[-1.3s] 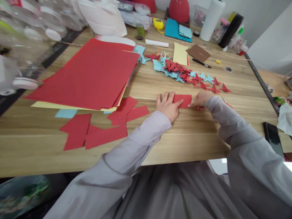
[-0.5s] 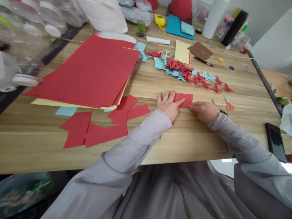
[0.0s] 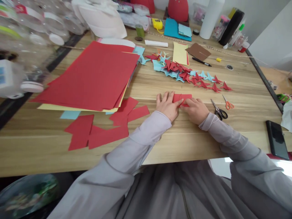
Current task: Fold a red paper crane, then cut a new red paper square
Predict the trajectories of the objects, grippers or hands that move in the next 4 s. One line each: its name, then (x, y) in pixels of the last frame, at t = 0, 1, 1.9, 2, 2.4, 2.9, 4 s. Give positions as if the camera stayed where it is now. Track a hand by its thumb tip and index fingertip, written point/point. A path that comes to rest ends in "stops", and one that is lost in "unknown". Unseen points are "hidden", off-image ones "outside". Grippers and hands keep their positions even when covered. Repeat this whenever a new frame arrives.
left hand: (179, 106)/(183, 99) (174, 106)/(175, 110) (169, 113)/(173, 111) (169, 113)/(174, 110) (167, 114)/(172, 113) (168, 112)/(173, 110) (177, 111)/(177, 110)

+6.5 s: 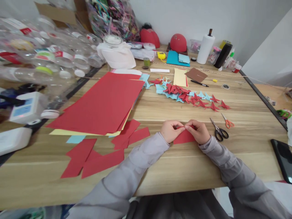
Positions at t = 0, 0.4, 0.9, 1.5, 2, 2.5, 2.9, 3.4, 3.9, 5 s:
small red folding paper: (184, 136) (185, 136) (186, 133) (187, 133) (188, 133) (188, 135) (186, 124) (186, 121) (187, 122) (188, 133)
left hand: (186, 128)/(185, 129) (187, 128)/(183, 132) (187, 126)/(181, 128) (188, 126)/(184, 126) (187, 124)/(182, 128) (188, 126)/(184, 126) (182, 118)/(178, 119) (181, 119)/(178, 120) (181, 120)/(180, 116) (189, 130)/(186, 130)
right hand: (185, 126)/(185, 129) (186, 126)/(188, 130) (189, 122)/(192, 127) (189, 121)/(193, 127) (192, 119)/(197, 127) (193, 119)/(193, 126) (189, 124)/(189, 121) (191, 124)/(190, 121) (191, 122)/(190, 118) (187, 127)/(187, 125)

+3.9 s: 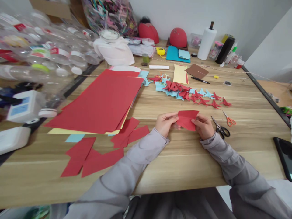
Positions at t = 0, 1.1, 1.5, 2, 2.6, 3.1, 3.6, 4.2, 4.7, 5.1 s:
small red folding paper: (187, 120) (189, 131) (189, 133) (190, 128) (193, 122) (193, 122) (193, 122) (184, 125) (185, 127) (185, 129)
left hand: (181, 118)/(180, 114) (190, 128)/(186, 128) (190, 127)/(186, 129) (192, 127)/(186, 131) (189, 127)/(187, 132) (190, 127)/(187, 132) (189, 125)/(187, 130) (188, 124)/(185, 121) (188, 123)/(186, 124) (189, 125)/(187, 125)
right hand: (191, 120)/(190, 116) (187, 125)/(187, 124) (187, 125)/(189, 126) (191, 119)/(193, 121) (196, 115)/(198, 117) (197, 114)/(198, 117) (196, 114)/(198, 118) (185, 127)/(186, 127) (185, 127)/(187, 129) (185, 127)/(188, 130)

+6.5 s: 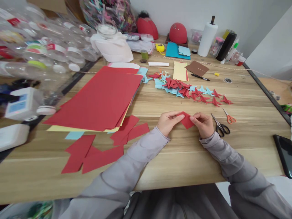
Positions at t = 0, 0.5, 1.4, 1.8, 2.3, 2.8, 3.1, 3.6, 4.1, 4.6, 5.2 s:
small red folding paper: (187, 120) (186, 120) (186, 121) (185, 122) (186, 117) (187, 118) (187, 121) (187, 118) (187, 118) (186, 122) (185, 126)
left hand: (184, 115)/(185, 115) (189, 123)/(185, 118) (189, 121)/(185, 121) (181, 112)/(182, 120) (185, 116)/(182, 115) (186, 117)/(183, 118) (184, 116)/(183, 120) (178, 108)/(180, 116) (178, 108)/(181, 115) (181, 112)/(182, 116) (179, 120)/(186, 116)
right hand: (189, 118)/(191, 121) (182, 127)/(185, 126) (180, 129)/(181, 126) (179, 130)/(181, 128) (183, 123)/(183, 125) (182, 125)/(184, 129) (179, 129)/(184, 130) (182, 125)/(184, 129) (183, 124)/(185, 124) (183, 128)/(182, 124) (189, 119)/(189, 124)

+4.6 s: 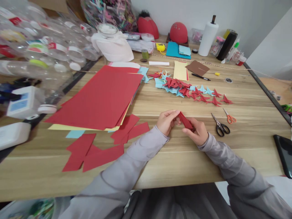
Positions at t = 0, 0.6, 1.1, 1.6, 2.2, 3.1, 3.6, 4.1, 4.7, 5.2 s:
small red folding paper: (186, 121) (185, 126) (184, 125) (183, 127) stops
left hand: (182, 111)/(182, 116) (179, 119)/(186, 116) (184, 119)/(184, 116) (184, 119)/(184, 117) (182, 118)/(184, 117) (183, 117)/(184, 117) (188, 119)/(185, 118) (187, 119)/(185, 118) (186, 117)/(185, 117) (186, 115)/(184, 116)
right hand: (183, 127)/(182, 124) (189, 118)/(189, 124) (191, 118)/(189, 120) (188, 122)/(186, 117) (188, 122)/(184, 115) (185, 123)/(186, 120) (185, 123)/(187, 120) (185, 122)/(185, 122) stops

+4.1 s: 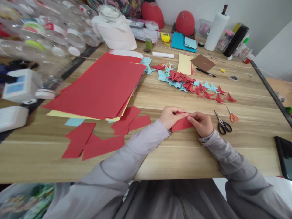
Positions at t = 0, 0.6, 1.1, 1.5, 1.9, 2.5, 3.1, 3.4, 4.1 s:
left hand: (190, 114)/(187, 113) (188, 112)/(187, 113) (188, 111)/(186, 112) (187, 108)/(186, 113) (188, 108)/(186, 113) (189, 115)/(187, 115) stops

